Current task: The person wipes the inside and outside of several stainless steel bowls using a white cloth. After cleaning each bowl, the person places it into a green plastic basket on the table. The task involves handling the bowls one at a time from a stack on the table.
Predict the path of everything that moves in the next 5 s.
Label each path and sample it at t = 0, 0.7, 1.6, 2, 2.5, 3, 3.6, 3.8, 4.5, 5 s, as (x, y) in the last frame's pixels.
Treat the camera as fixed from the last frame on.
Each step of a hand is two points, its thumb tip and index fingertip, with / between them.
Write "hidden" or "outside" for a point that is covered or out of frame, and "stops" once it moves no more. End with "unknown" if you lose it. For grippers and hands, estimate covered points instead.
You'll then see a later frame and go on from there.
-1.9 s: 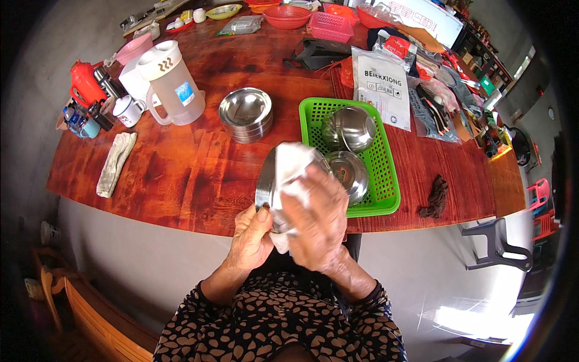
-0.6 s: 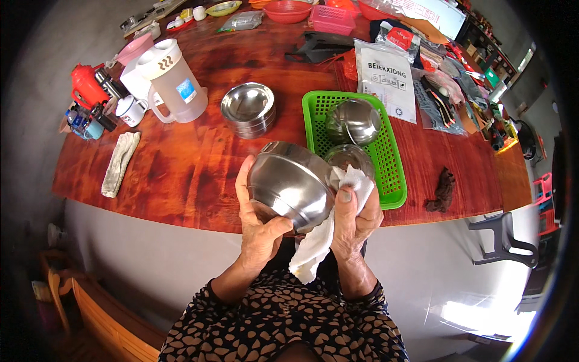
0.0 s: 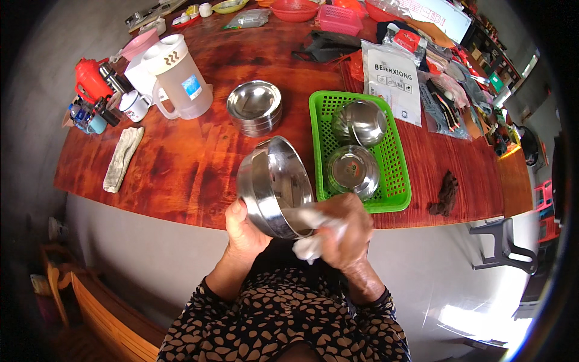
stainless steel bowl: (275, 187) (275, 201) (290, 202) (275, 197) (284, 227) (276, 205) (285, 211) (287, 211) (280, 206) (267, 192)
white cloth: (314, 233) (298, 200) (270, 207) (304, 193) (256, 161) (303, 185) (296, 178) (289, 174) (300, 171) (295, 190)
left hand: (233, 199)/(270, 166) (228, 200)/(277, 175) (227, 193)/(278, 177) (229, 192)/(276, 167) (229, 189)/(283, 174) (229, 201)/(267, 177) (243, 227)/(272, 160) (247, 211)/(283, 169) (253, 229)/(269, 162) (226, 228)/(256, 156)
right hand: (322, 215)/(335, 197) (304, 230)/(302, 197) (276, 228)/(263, 212) (311, 204)/(311, 184) (284, 190)/(269, 163) (302, 191)/(316, 168) (303, 175)/(304, 154) (293, 170)/(295, 150) (297, 173)/(310, 147) (300, 207)/(304, 176)

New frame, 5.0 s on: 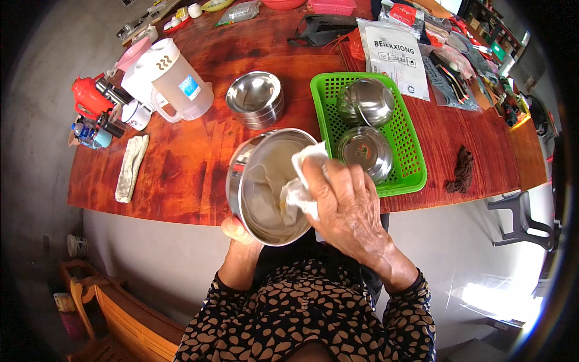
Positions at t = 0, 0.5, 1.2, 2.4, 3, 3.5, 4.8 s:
stainless steel bowl: (274, 186) (278, 192) (287, 199) (287, 192) (284, 179) (283, 180) (275, 176)
white cloth: (303, 181) (286, 191) (308, 243) (308, 213) (306, 238) (314, 233) (305, 225)
left hand: (233, 228)/(260, 149) (242, 227)/(280, 171) (238, 237)/(277, 162) (243, 220)/(280, 158) (260, 200)/(265, 154) (274, 211)/(263, 154) (260, 202)/(250, 150)
right hand: (310, 199)/(311, 165) (301, 203)/(289, 180) (320, 248)/(307, 233) (318, 236)/(304, 220) (303, 238)/(296, 214) (297, 237)/(300, 209) (288, 232)/(293, 201)

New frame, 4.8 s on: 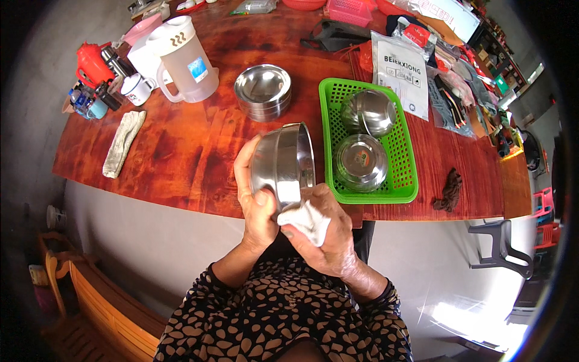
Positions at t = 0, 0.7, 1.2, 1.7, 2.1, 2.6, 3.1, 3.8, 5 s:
stainless steel bowl: (282, 167) (309, 176) (302, 185) (292, 180) (283, 181) (299, 183) (292, 190) (297, 175) (303, 180)
white cloth: (305, 220) (315, 230) (341, 198) (344, 168) (326, 165) (355, 164) (317, 165) (347, 155) (346, 156)
left hand: (267, 190)/(257, 138) (265, 195)/(269, 156) (322, 233)/(285, 215) (323, 226)/(275, 208) (309, 218)/(264, 196) (266, 207)/(266, 169) (309, 215)/(301, 183) (280, 200)/(278, 165) (277, 189)/(287, 164)
right hand: (286, 225)/(295, 195) (317, 234)/(314, 218) (357, 212)/(360, 189) (350, 179)/(350, 154) (326, 193)/(332, 157) (359, 158)/(347, 142) (307, 176)/(310, 153) (349, 150)/(341, 139) (337, 179)/(340, 149)

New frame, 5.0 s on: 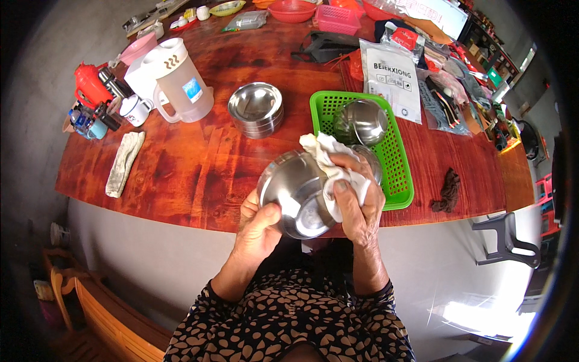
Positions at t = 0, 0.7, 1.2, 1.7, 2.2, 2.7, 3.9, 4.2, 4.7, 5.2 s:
stainless steel bowl: (297, 195) (297, 170) (295, 170) (295, 190) (283, 176) (291, 165) (308, 198) (300, 182) (293, 175) (284, 196)
white cloth: (337, 169) (281, 192) (263, 196) (340, 168) (316, 173) (267, 190) (344, 163) (353, 183) (340, 197) (314, 181)
left hand: (272, 205)/(281, 180) (260, 193)/(278, 185) (252, 188)/(262, 174) (241, 182)/(269, 169) (239, 178)/(269, 163) (243, 184)/(271, 171) (262, 206)/(276, 205) (241, 173)/(270, 160) (310, 214)/(246, 158) (236, 186)/(279, 164)
right hand: (329, 192)/(331, 162) (285, 206)/(284, 189) (267, 216)/(264, 196) (343, 161)/(330, 156) (305, 188)/(312, 162) (275, 219)/(269, 199) (345, 162)/(336, 147) (353, 177)/(348, 156) (335, 193)/(341, 166) (307, 209)/(306, 178)

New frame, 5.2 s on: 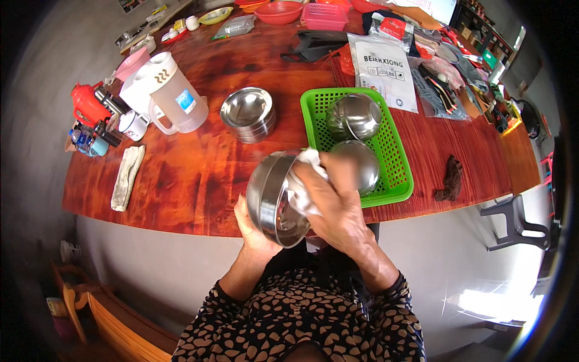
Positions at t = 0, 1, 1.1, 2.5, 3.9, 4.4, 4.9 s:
stainless steel bowl: (276, 198) (298, 142) (306, 135) (339, 113) stops
white cloth: (305, 181) (337, 206) (346, 199) (373, 122) (381, 171) (332, 176) (327, 159)
stainless steel bowl: (246, 108) (246, 108) (246, 108) (246, 108) (245, 105) (284, 151) (303, 184)
left hand: (230, 192)/(271, 167) (276, 143)/(271, 125) (287, 136)/(273, 115) (336, 119)/(313, 101) (264, 121)/(262, 119) (278, 178)/(283, 182) (294, 211)/(300, 207)
right hand: (301, 209)/(296, 178) (330, 210)/(333, 188) (337, 206)/(340, 185) (371, 123)/(375, 108) (376, 172)/(381, 156) (324, 187)/(326, 159) (322, 155)/(318, 141)

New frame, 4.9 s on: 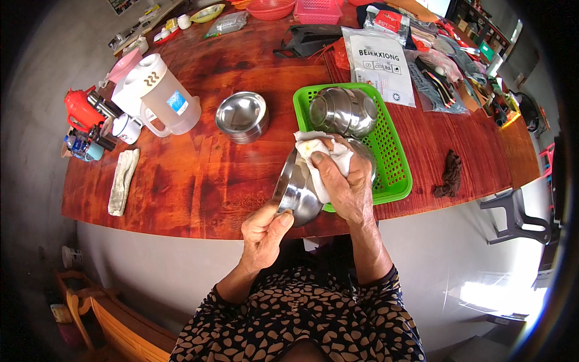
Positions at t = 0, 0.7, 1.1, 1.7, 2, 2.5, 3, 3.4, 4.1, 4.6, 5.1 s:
white cloth: (321, 160) (332, 179) (291, 207) (256, 195) (266, 152) (245, 170) (297, 183) (318, 193) (308, 213) (282, 207) (320, 182)
stainless steel bowl: (297, 188) (299, 204) (281, 186) (256, 167) (253, 189) (219, 173) (234, 168) (260, 174) (271, 184) (280, 181) (293, 208)
stack of steel bowls: (242, 117) (242, 117) (242, 117) (242, 117) (242, 117) (242, 117) (240, 115) (244, 138) (245, 158) stops
left hand: (288, 215)/(295, 210) (307, 244)/(300, 220) (311, 235)/(305, 210) (290, 229)/(280, 222) (273, 232)/(267, 218) (265, 216)/(242, 221) (250, 145)/(247, 133) (250, 171)/(251, 162) (303, 242)/(286, 214) (302, 233)/(291, 212) (312, 247)/(301, 229)
right hand: (316, 157)/(311, 141) (326, 180)/(319, 164) (288, 228)/(287, 197) (259, 212)/(246, 190) (264, 163)/(256, 147) (247, 193)/(230, 165) (278, 206)/(289, 180) (299, 208)/(307, 186) (294, 220)/(292, 200) (277, 215)/(271, 196) (320, 179)/(311, 165)

